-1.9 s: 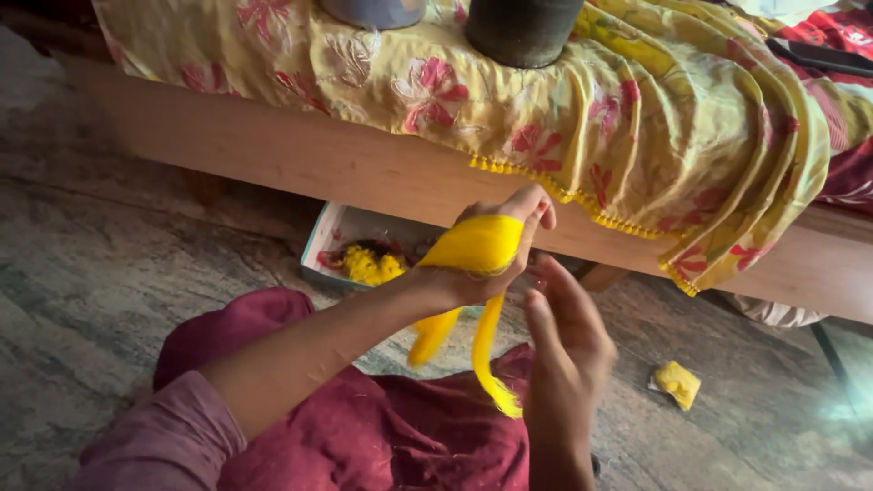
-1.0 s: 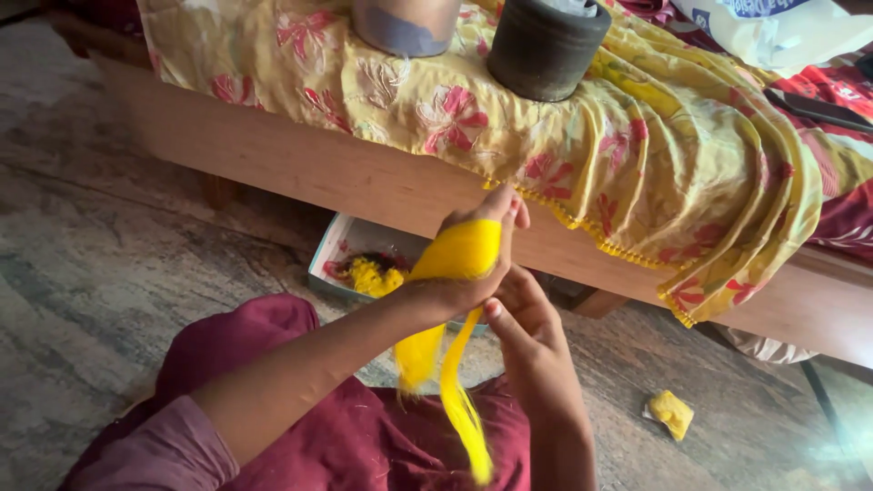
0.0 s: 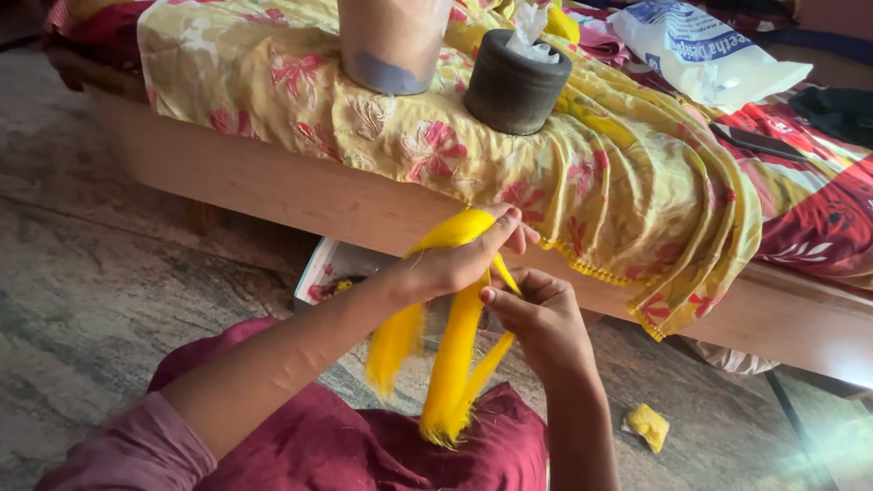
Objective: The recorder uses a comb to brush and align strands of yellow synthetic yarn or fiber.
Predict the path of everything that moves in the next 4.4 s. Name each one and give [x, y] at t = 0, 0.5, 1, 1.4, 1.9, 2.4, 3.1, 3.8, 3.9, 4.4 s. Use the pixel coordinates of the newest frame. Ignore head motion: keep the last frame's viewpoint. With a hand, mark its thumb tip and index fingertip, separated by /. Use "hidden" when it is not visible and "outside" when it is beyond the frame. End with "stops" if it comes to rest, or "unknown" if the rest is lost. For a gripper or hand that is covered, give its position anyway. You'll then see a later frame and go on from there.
large yellow fiber bundle: [447, 239] [451, 235] [447, 236] [432, 235] [420, 214] [425, 231] [432, 243] [407, 231] [407, 229] [407, 224]
thin yellow fiber strand: [499, 348] [494, 321] [499, 321] [492, 314] [480, 325] [447, 362] [459, 338] [465, 308] stops
left hand: [507, 212]/[512, 247] [504, 214]/[507, 244] [501, 215]/[502, 242] [484, 206]/[495, 233] [482, 180]/[492, 218] [508, 213]/[506, 216] [502, 230]/[498, 224] [452, 174]/[455, 178] [452, 172]/[454, 174] [452, 167]/[452, 171]
right hand: [489, 291]/[491, 289] [501, 289]/[498, 291] [508, 284]/[499, 288] [497, 296]/[483, 295] [487, 413]/[477, 399] [493, 476]/[486, 455] [475, 294]/[460, 281] [479, 331]/[463, 327] [481, 334]/[465, 331] [479, 339]/[464, 338]

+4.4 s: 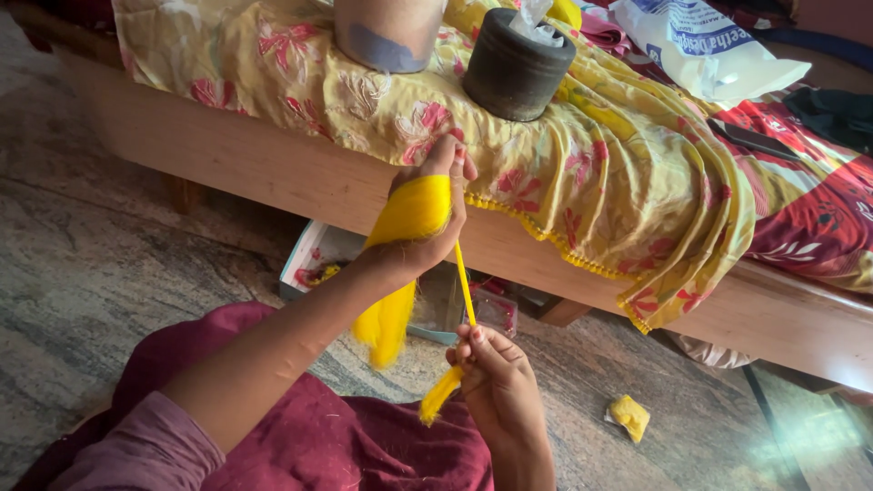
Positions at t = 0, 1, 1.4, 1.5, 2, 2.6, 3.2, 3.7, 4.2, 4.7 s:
large yellow fiber bundle: [412, 215] [422, 212] [431, 216] [436, 217] [438, 216] [439, 215] [446, 220] [459, 227] stops
thin yellow fiber strand: [469, 307] [476, 318] [479, 318] [482, 321] [484, 329] [482, 338] [468, 350] [446, 329] [467, 335] [471, 345]
left hand: [461, 158]/[461, 162] [468, 151]/[469, 164] [488, 156]/[484, 172] [494, 158]/[490, 174] [498, 155]/[495, 174] [497, 154]/[496, 177] [514, 165]/[510, 176] [520, 186]/[522, 184] stops
right hand: [478, 334]/[463, 332] [489, 352]/[479, 365] [483, 350]/[480, 321] [480, 355]/[482, 307] [505, 392]/[469, 308] [496, 369]/[463, 324] [462, 346]/[486, 307] [476, 296]/[496, 267] [490, 299]/[490, 289] [498, 307]/[495, 295]

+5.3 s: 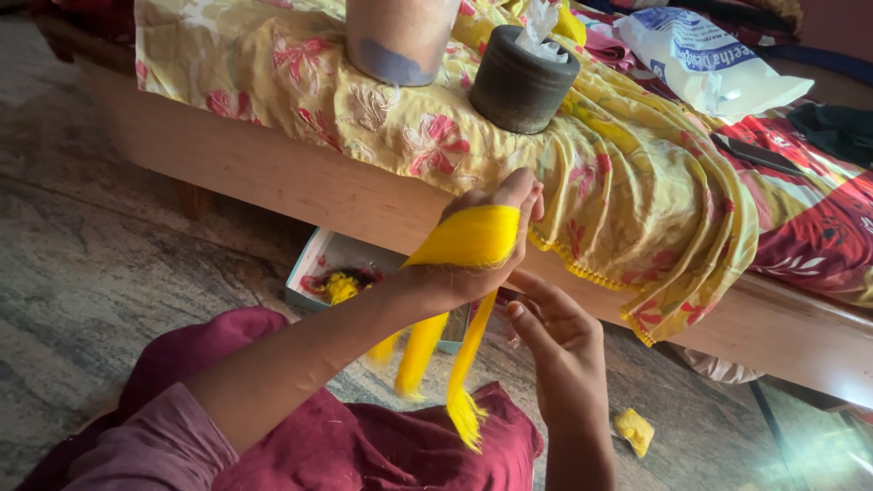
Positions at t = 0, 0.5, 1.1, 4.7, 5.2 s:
large yellow fiber bundle: [468, 240] [468, 240] [464, 235] [497, 276] [479, 269]
thin yellow fiber strand: [464, 357] [453, 350] [448, 356] [516, 400] [492, 370]
left hand: [532, 201]/[532, 198] [528, 203]/[531, 195] [526, 194]/[525, 193] [553, 249]/[555, 244] [534, 231]/[532, 239]
right hand: [509, 310]/[512, 271] [481, 289]/[490, 277] [475, 308]/[468, 295] [554, 469]/[563, 463] [511, 326]/[495, 315]

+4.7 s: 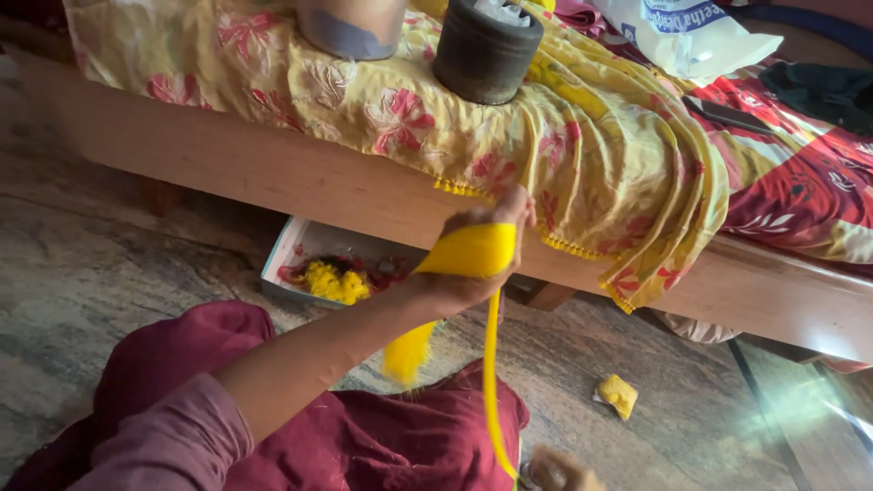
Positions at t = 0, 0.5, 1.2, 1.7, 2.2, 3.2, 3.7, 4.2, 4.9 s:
large yellow fiber bundle: [468, 254] [449, 248] [450, 259] [445, 391] [418, 407] [332, 310] [339, 302] [385, 269] [426, 323]
thin yellow fiber strand: [491, 375] [467, 348] [480, 366] [541, 335] [648, 368] hidden hidden outside hidden
left hand: [521, 222]/[523, 217] [501, 205]/[501, 214] [494, 208]/[502, 228] [481, 335]/[514, 394] [422, 342]/[459, 377] [287, 184]/[300, 168] [310, 153]/[330, 132] [371, 115]/[358, 150] [461, 227]/[488, 255]
right hand: [540, 438]/[549, 433] [486, 303]/[470, 293] [503, 322]/[483, 326] [557, 301]/[545, 310] [693, 356]/[683, 364] unknown

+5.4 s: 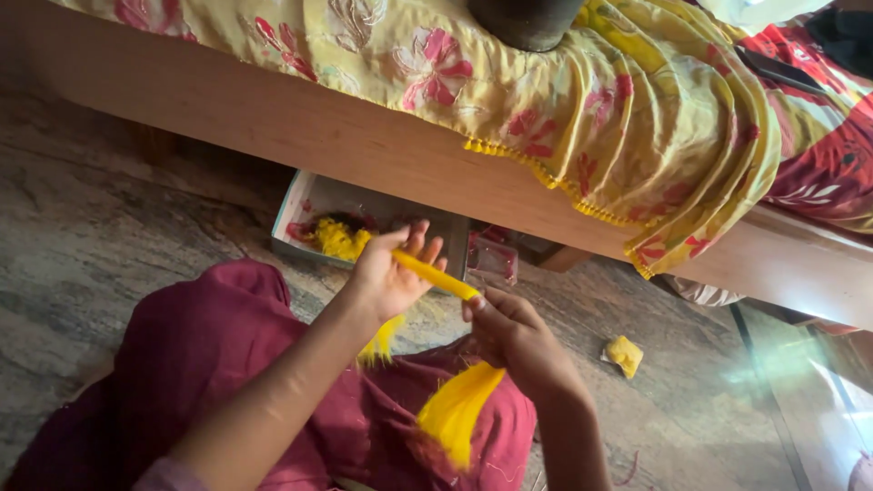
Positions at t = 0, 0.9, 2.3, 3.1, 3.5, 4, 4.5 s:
large yellow fiber bundle: [443, 282] [507, 298] [477, 265] [455, 258] [459, 262] [465, 253] [448, 262]
left hand: [409, 229]/[419, 225] [406, 230]/[417, 228] [571, 185]/[608, 211] [539, 153]/[574, 180] [534, 151]/[562, 180] [531, 150]/[549, 186] [519, 143]/[540, 185]
right hand: [480, 298]/[469, 316] [542, 240]/[533, 259] [514, 278]/[511, 250] [505, 241]/[494, 224] [505, 244]/[500, 238] [519, 238]/[507, 234] [507, 243]/[491, 235]

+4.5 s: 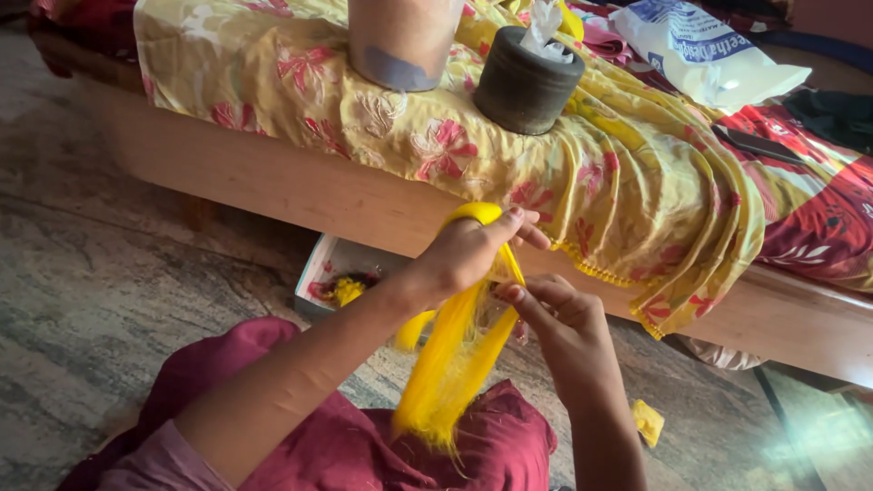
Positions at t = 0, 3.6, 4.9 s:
large yellow fiber bundle: [461, 314] [457, 238] [375, 238]
left hand: [519, 213]/[540, 247] [544, 210]/[538, 201] [398, 155]/[420, 182]

